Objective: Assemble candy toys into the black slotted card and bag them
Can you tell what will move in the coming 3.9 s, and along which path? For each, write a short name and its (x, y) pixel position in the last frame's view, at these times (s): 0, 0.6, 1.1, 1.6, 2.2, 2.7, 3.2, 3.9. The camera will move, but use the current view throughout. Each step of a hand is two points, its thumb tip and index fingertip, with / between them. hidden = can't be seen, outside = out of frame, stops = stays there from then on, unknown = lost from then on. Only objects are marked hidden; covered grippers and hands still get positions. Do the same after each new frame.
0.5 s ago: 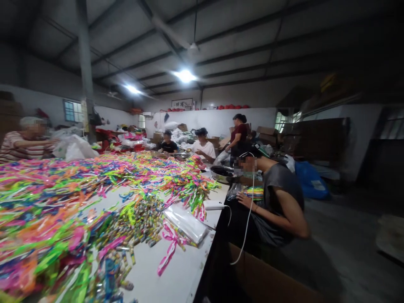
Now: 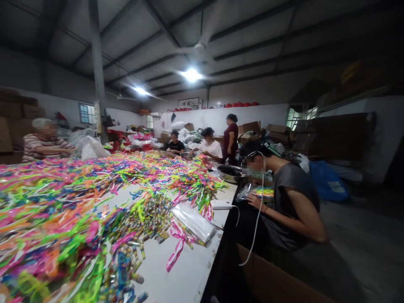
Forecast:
pink toy glasses with candy: (180, 233) (180, 233) (176, 242) outside outside hidden hidden hidden
pink toy glasses with candy: hidden hidden hidden (180, 244) (180, 244) (180, 244) (150, 291) outside

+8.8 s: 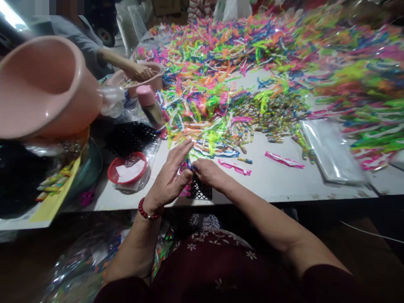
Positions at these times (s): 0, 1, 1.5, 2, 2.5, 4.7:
green toy glasses with candy: hidden (228, 128) (199, 160) (192, 162) hidden hidden
yellow toy glasses with candy: (303, 145) (303, 145) (303, 145) (303, 145) (303, 145) (287, 138)
left hand: (191, 175)/(198, 143) (191, 169)/(197, 145) (192, 170)/(199, 145) (197, 168)/(205, 148) (197, 165)/(200, 144) unknown
right hand: (195, 169)/(194, 172) (222, 139)/(225, 139) (198, 173)/(198, 177) (195, 173)/(194, 174) (227, 131)/(231, 126) (282, 147)/(284, 147)

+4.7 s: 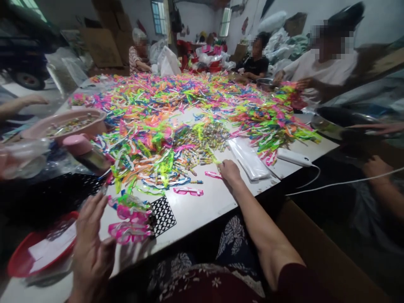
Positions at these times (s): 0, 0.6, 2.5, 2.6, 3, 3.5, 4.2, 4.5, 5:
black slotted card: (160, 216) hidden (133, 186) (134, 188) (138, 196) (144, 207) (137, 210) (137, 215) (142, 202)
yellow toy glasses with candy: (215, 158) (139, 209) hidden hidden hidden hidden hidden hidden hidden
yellow toy glasses with candy: hidden hidden hidden hidden (199, 138) (146, 188) (121, 200) (122, 207) (118, 205)
right hand: (219, 163)/(221, 163) (155, 217)/(154, 216) unknown

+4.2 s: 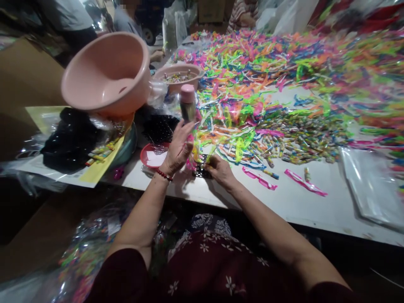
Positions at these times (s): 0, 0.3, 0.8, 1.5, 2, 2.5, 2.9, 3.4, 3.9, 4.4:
black slotted card: (202, 166) (197, 169) (206, 158) (206, 162) (207, 163) (206, 162) (207, 159) (210, 162) (209, 162) (214, 160)
green toy glasses with candy: hidden hidden (239, 141) (245, 137) (234, 147) (203, 155) (199, 151) hidden hidden hidden
green toy glasses with candy: hidden hidden hidden hidden hidden hidden hidden (243, 126) (212, 133) (202, 146)
left hand: (191, 145)/(197, 123) (196, 148)/(201, 126) (206, 148)/(204, 127) (203, 143)/(209, 130) (205, 144)/(212, 134) (206, 145)/(212, 135) (211, 155)/(215, 135) (211, 146)/(207, 132) (213, 137)/(208, 125) (214, 139)/(213, 124)
right hand: (205, 165)/(207, 164) (202, 167)/(204, 167) (201, 168)/(200, 167) (243, 147)/(246, 145) (212, 165)/(213, 165) (203, 170)/(204, 170) (200, 171)/(197, 166) (233, 143)/(236, 141) (211, 149)/(211, 148) (205, 152)/(202, 147)

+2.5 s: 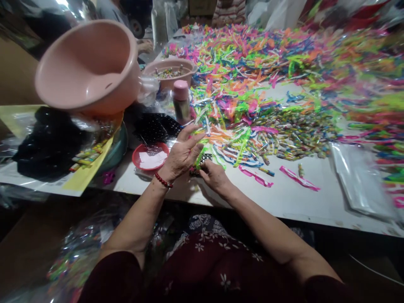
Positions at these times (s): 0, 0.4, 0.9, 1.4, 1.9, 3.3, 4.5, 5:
black slotted card: (203, 164) (204, 161) (207, 164) (206, 164) (211, 161) (218, 164) (185, 153) (182, 153)
green toy glasses with candy: hidden hidden (238, 124) (208, 132) (198, 146) hidden hidden hidden
left hand: (203, 146)/(208, 134) (208, 157)/(211, 135) (207, 147)/(203, 131) (209, 137)/(203, 123) (210, 139)/(209, 123) (192, 149)/(167, 123) (185, 158)/(172, 157) (247, 182)/(243, 162)
right hand: (200, 171)/(200, 170) (196, 172)/(193, 167) (229, 142)/(231, 139) (207, 148)/(207, 147) (201, 151)/(197, 146) unknown

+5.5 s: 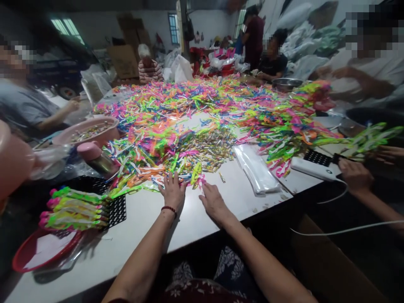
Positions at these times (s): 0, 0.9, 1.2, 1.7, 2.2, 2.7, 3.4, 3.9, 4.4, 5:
pink toy glasses: (189, 179) (178, 202) stops
pink toy glasses: (202, 180) (193, 201) stops
orange toy glasses: hidden (162, 179) (164, 180) (165, 180) (160, 181) (156, 183) (149, 181) (146, 176) (161, 194) (165, 231)
small wrapped candy stick: hidden hidden hidden hidden hidden hidden (179, 160) (209, 183) (197, 220) (188, 240)
left hand: (184, 182)/(177, 173) (166, 176)/(166, 176) (168, 176)/(168, 175) (166, 177)/(166, 173) unknown
right hand: (202, 195)/(198, 187) (208, 129)/(214, 129) (200, 143)/(202, 139) (184, 166)/(179, 158) (210, 147)/(216, 138) (191, 158)/(186, 155) (180, 159)/(179, 158) (209, 179)/(211, 176) (191, 210)/(193, 200) (186, 236)/(187, 224)

